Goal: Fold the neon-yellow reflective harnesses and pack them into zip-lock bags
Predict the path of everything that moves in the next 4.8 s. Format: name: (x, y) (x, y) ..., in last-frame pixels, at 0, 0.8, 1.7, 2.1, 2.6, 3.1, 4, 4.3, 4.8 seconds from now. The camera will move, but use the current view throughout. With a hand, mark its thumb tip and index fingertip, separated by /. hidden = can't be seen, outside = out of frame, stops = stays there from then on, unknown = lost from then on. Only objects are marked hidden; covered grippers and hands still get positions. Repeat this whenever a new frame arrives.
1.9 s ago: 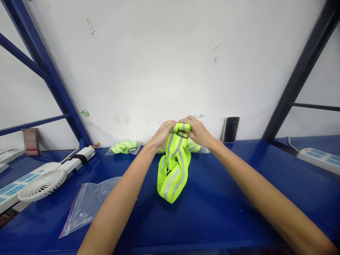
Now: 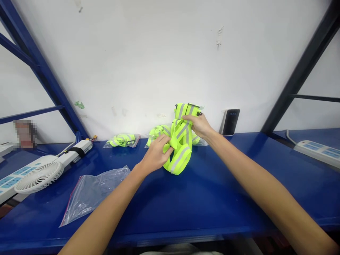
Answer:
neon-yellow reflective harness: (182, 135) (178, 132) (183, 133) (184, 131) (175, 132) (180, 124) (177, 131) (176, 132) (175, 134)
left hand: (171, 147)/(172, 147) (168, 139)/(164, 127) (172, 152)/(174, 149) (167, 144)/(163, 129) (172, 145)/(169, 129) (171, 142)/(167, 137) (161, 134)/(162, 132) (172, 143)/(165, 132) (166, 136)/(164, 132)
right hand: (182, 116)/(183, 113) (179, 114)/(179, 110) (182, 115)/(183, 112) (185, 114)/(184, 108) (173, 115)/(172, 112) (178, 108)/(180, 103) (175, 113)/(176, 110) stops

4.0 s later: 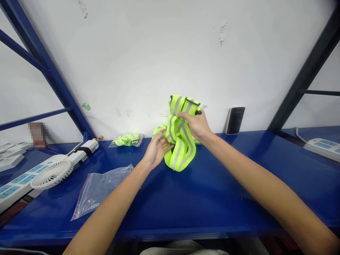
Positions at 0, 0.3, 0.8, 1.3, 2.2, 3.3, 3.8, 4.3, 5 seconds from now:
neon-yellow reflective harness: (180, 130) (179, 131) (178, 133) (176, 135) (174, 149) (177, 174) (184, 161) (176, 156) (180, 153)
left hand: (165, 133)/(166, 131) (175, 142)/(168, 131) (169, 135)/(168, 131) (174, 140)/(173, 141) (182, 150)/(181, 145) (188, 155)/(188, 153) (184, 156)/(187, 149) (176, 147)/(181, 140) (181, 154)/(183, 151)
right hand: (178, 112)/(180, 109) (178, 113)/(178, 110) (177, 113)/(178, 110) (171, 125)/(170, 118) (169, 123)/(170, 117) (193, 163)/(175, 151) (180, 157)/(171, 147) (174, 144)/(172, 137) (176, 149)/(174, 141)

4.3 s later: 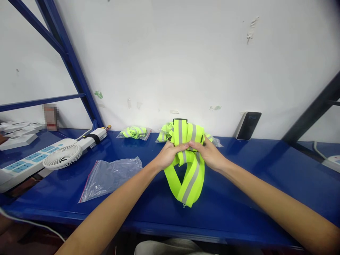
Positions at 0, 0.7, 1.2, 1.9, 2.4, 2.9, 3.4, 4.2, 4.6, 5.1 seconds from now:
neon-yellow reflective harness: (188, 154) (192, 151) (223, 133) (225, 131) (225, 136) (214, 142) (218, 135) (211, 141) (213, 140) (216, 140)
left hand: (189, 145)/(193, 139) (193, 153)/(194, 150) (188, 149)/(192, 144) (185, 146)/(188, 133) (208, 177)/(199, 166) (200, 159)/(192, 159) (178, 149)/(179, 146) (197, 155)/(201, 150) (183, 150)/(189, 150) (198, 165)/(198, 149)
right hand: (187, 142)/(184, 135) (189, 147)/(187, 139) (230, 129)/(225, 116) (232, 128)/(232, 114) (226, 128)/(226, 118) (214, 137)/(212, 129) (222, 129)/(223, 119) (211, 137)/(214, 130) (214, 135)/(217, 126) (221, 131)/(221, 122)

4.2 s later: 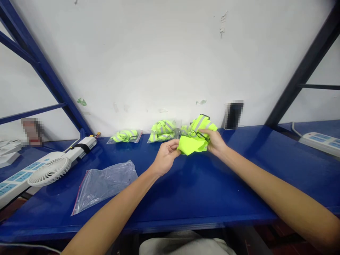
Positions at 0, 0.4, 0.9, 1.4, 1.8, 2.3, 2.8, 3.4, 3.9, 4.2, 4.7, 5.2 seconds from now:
neon-yellow reflective harness: (198, 135) (199, 134) (202, 134) (205, 131) (186, 140) (178, 153) (178, 157) (175, 160) (172, 158) (171, 161) (173, 144) (178, 154)
left hand: (185, 151)/(188, 145) (173, 148)/(178, 147) (187, 160)/(186, 145) (187, 152)/(184, 159) (176, 144)/(166, 142) (164, 137)/(164, 135) (171, 141)/(172, 134) (169, 132)/(169, 131) (177, 146)/(175, 146) (178, 149)/(175, 154) (168, 134)/(169, 138) (177, 144)/(176, 146)
right hand: (198, 132)/(200, 124) (200, 129)/(202, 120) (206, 124)/(205, 116) (210, 121)/(211, 115) (202, 142)/(189, 129) (187, 158)/(176, 147) (177, 164)/(177, 148) (176, 169)/(173, 162) (174, 167)/(170, 157) (178, 170)/(173, 161) (179, 156)/(186, 128) (176, 154)/(173, 143)

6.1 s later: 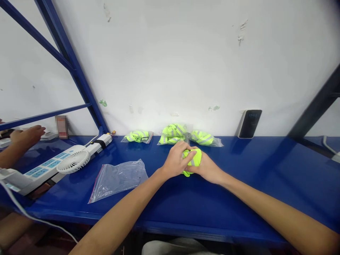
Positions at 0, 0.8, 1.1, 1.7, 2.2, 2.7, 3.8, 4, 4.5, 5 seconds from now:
neon-yellow reflective harness: (192, 159) (212, 152) (209, 154) (198, 150) (197, 152) (198, 150) (199, 162) (197, 166) (191, 165) (198, 155)
clear zip-lock bag with red seal: (118, 178) (118, 178) (133, 175) (168, 149) (171, 151) (171, 152) (177, 152) (180, 151) (184, 148) (188, 143)
left hand: (195, 151)/(192, 153) (109, 167)/(119, 159) (103, 197)/(116, 183) (183, 156)/(182, 159) (178, 168)/(184, 167) (181, 164)/(184, 162) (184, 157)/(183, 165) (184, 150)/(179, 149) (179, 153)/(184, 157) (183, 158)/(187, 156)
right hand: (184, 167)/(186, 153) (208, 158)/(206, 147) (208, 165)/(204, 150) (192, 159)/(195, 145) (193, 158)/(192, 148) (193, 156)/(193, 146) (193, 168)/(197, 150) (194, 171)/(193, 156) (193, 167)/(187, 157) (199, 160)/(196, 149)

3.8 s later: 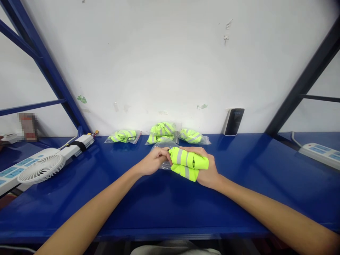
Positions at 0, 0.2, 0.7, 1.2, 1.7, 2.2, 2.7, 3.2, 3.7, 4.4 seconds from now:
neon-yellow reflective harness: (188, 163) (186, 168) (179, 166) (187, 155) (187, 155) (184, 158) (183, 161) (183, 160) (183, 158) (181, 153)
clear zip-lock bag with red seal: (165, 153) (168, 152) (172, 149) (176, 143) (177, 143) (177, 145) (178, 146) (176, 146) (176, 144) (179, 143)
left hand: (172, 158)/(171, 166) (172, 151)/(167, 150) (168, 154)/(173, 158) (171, 159)/(176, 157) (177, 160)/(173, 155) (176, 163)/(172, 164) (180, 167)/(172, 167) (178, 165)/(171, 168) (176, 161)/(172, 166) (174, 159)/(170, 166)
right hand: (182, 169)/(186, 151) (183, 173)/(181, 157) (182, 168)/(176, 158) (187, 160)/(185, 149) (186, 160)/(186, 151) (191, 162)/(182, 154) (186, 163)/(181, 155) (186, 163)/(181, 154) (190, 161)/(180, 152) (188, 159)/(178, 143)

